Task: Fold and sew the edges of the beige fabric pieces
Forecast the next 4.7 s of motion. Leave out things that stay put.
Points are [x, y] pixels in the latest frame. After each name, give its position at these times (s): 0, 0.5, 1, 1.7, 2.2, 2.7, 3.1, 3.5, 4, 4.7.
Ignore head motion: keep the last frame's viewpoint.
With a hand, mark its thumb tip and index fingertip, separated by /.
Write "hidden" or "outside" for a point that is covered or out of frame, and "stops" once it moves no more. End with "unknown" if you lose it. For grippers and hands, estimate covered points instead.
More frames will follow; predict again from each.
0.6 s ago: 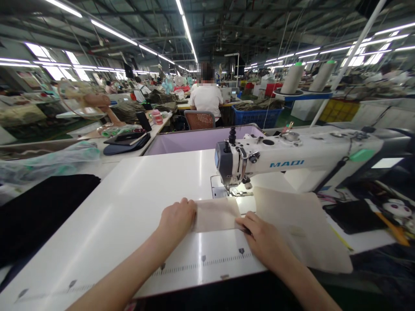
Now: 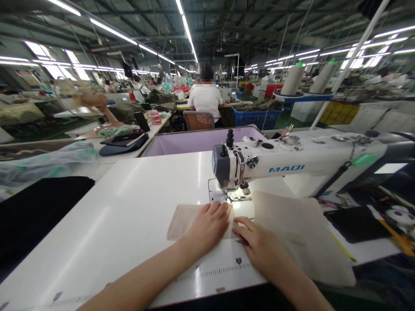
beige fabric piece: [200, 222] [198, 211] [198, 210] [200, 206] [198, 190] [197, 190] [197, 190] [206, 224] [223, 242] [224, 225]
small dark thread snips: [241, 240] [234, 227] [233, 226] [234, 229] [231, 215] [231, 216] [231, 216] [233, 220] [234, 228] [232, 216]
left hand: [227, 221]/[231, 214] [224, 213]/[230, 202] [225, 215]/[231, 206] [224, 227]/[231, 218] [221, 205]/[227, 202] [221, 205]/[227, 198] [220, 204]/[227, 197] [220, 215]/[222, 210] [225, 223]/[228, 222] [228, 222]/[227, 206]
right hand: [248, 240]/[231, 231] [240, 226]/[227, 219] [239, 226]/[226, 218] [242, 230]/[227, 219] [237, 214]/[223, 207] [237, 217]/[224, 208] [237, 217]/[224, 209] [238, 222]/[226, 211] [241, 230]/[226, 220] [237, 217]/[225, 212]

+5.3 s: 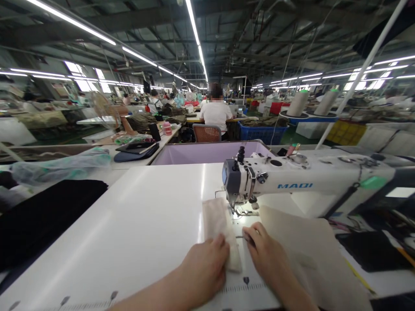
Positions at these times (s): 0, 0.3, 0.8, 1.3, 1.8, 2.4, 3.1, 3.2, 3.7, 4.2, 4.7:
beige fabric piece: [219, 230] [219, 158] hidden hidden hidden hidden hidden hidden hidden hidden hidden
beige fabric piece: [308, 257] [301, 249] [306, 250] [316, 247] [218, 261] [222, 235] [222, 248] [222, 249] [223, 252] [223, 251] [219, 249]
small dark thread snips: [250, 241] [297, 246] [309, 290] [287, 289] [264, 288] [257, 247] [257, 251] [258, 251] [261, 253] [260, 253] [258, 245]
left hand: [216, 263]/[226, 253] [217, 218]/[219, 206] [238, 244]/[245, 239] [290, 233]/[304, 230] [178, 285]/[205, 276] [192, 230]/[190, 245] [184, 240]/[188, 234] [185, 240]/[191, 240] [185, 241]/[195, 245] [186, 240]/[195, 244] [189, 235]/[192, 238]
right hand: [250, 239]/[242, 235] [288, 239]/[280, 240] [297, 281]/[298, 292] [332, 258]/[337, 235] [277, 297]/[256, 285] [244, 242]/[246, 232] [242, 247]/[239, 246] [242, 249]/[240, 247] [244, 253]/[242, 246] [243, 251]/[242, 248] [244, 240]/[241, 247]

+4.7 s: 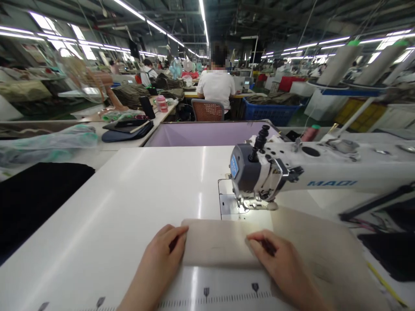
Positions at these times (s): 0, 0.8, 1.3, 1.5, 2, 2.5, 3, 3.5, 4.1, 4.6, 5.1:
beige fabric piece: [220, 243] [217, 242] [225, 240] [227, 219] [233, 211] [232, 210] [230, 205] [227, 196] [222, 182] [217, 185] [208, 229]
small dark thread snips: [268, 247] [265, 247] [256, 251] [247, 250] [246, 245] [246, 241] [246, 240] [245, 233] [244, 228] [246, 230] [253, 251]
left hand: [185, 233]/[190, 234] [186, 231]/[189, 232] [195, 230]/[201, 230] [228, 212]/[219, 195] [235, 211]/[238, 191] [234, 207]/[236, 188] [231, 207]/[233, 202] [238, 227]/[243, 226] [235, 215]/[244, 211] [233, 220]/[239, 212] [238, 248]/[246, 236]
right hand: [252, 241]/[247, 246] [250, 242]/[245, 248] [255, 249]/[247, 243] [247, 246]/[240, 238] [245, 242]/[239, 233] [246, 239]/[239, 231] [246, 238]/[240, 232] [246, 231]/[238, 221] [244, 226]/[237, 220] [246, 228]/[240, 223] [252, 248]/[243, 237]

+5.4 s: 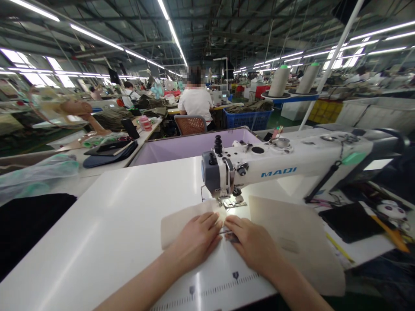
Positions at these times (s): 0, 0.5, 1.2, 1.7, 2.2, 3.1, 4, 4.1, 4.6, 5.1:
beige fabric piece: [191, 223] [188, 208] [191, 244] [210, 232] [191, 233] [191, 222] [189, 205] [189, 202] [189, 199] [216, 257]
small dark thread snips: [231, 238] [228, 230] [235, 233] [233, 257] [233, 254] [229, 233] [227, 227] [227, 224] [228, 232] [231, 241]
left hand: [221, 236]/[225, 227] [217, 213]/[220, 209] [204, 216]/[211, 218] [184, 228]/[183, 233] [224, 237]/[230, 223] [220, 223]/[225, 213] [218, 222]/[222, 221] [217, 217]/[221, 216] [213, 215]/[219, 206] [219, 238]/[222, 237]
right hand: [232, 236]/[223, 229] [228, 228]/[221, 227] [233, 229]/[226, 223] [231, 255]/[226, 245] [236, 253]/[225, 243] [232, 232]/[220, 224] [229, 225]/[218, 220] [229, 223]/[217, 218] [231, 231]/[220, 227] [235, 242]/[222, 234]

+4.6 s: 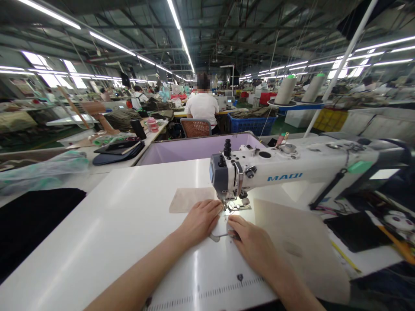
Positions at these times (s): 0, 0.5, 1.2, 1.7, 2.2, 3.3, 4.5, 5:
beige fabric piece: [195, 200] [220, 259] [195, 204] [195, 202] [206, 265] [225, 264] [210, 248] [198, 178]
small dark thread snips: [233, 234] [235, 243] [233, 244] [233, 243] [234, 241] [234, 242] [241, 245] [284, 266]
left hand: [218, 216]/[224, 208] [224, 240]/[226, 239] [218, 223]/[221, 208] [218, 222]/[221, 206] [215, 227]/[216, 229] [226, 233]/[229, 220] [208, 232]/[215, 214] [198, 216]/[205, 205]
right hand: [235, 233]/[224, 228] [239, 245]/[227, 236] [234, 243]/[226, 234] [233, 240]/[226, 234] [233, 239]/[226, 232] [235, 239]/[227, 231] [245, 246]/[235, 238] [275, 260]/[270, 256]

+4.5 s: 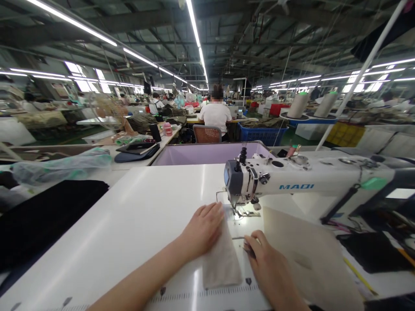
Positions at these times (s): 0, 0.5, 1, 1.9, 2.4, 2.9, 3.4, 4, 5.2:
beige fabric piece: [220, 247] [211, 180] hidden hidden hidden hidden hidden hidden hidden
beige fabric piece: [310, 259] [304, 248] [257, 259] [231, 248] [228, 250] [231, 253] [231, 253] [227, 252] [226, 249]
small dark thread snips: [249, 249] [292, 274] [260, 304] [276, 264] [266, 261] [271, 266] [271, 265] [270, 256] [265, 257]
left hand: [219, 232]/[225, 216] [209, 216]/[216, 207] [231, 277]/[251, 269] [200, 243]/[194, 260] [193, 240]/[192, 238] [195, 245]/[204, 246] [195, 243]/[204, 243] [197, 240]/[203, 243] [197, 240]/[204, 235]
right hand: [253, 250]/[243, 242] [283, 267]/[279, 263] [246, 294]/[244, 302] [259, 253]/[268, 235] [252, 256]/[248, 256] [254, 260]/[251, 258] [253, 262]/[251, 262] [254, 248]/[252, 251] [259, 252]/[253, 252]

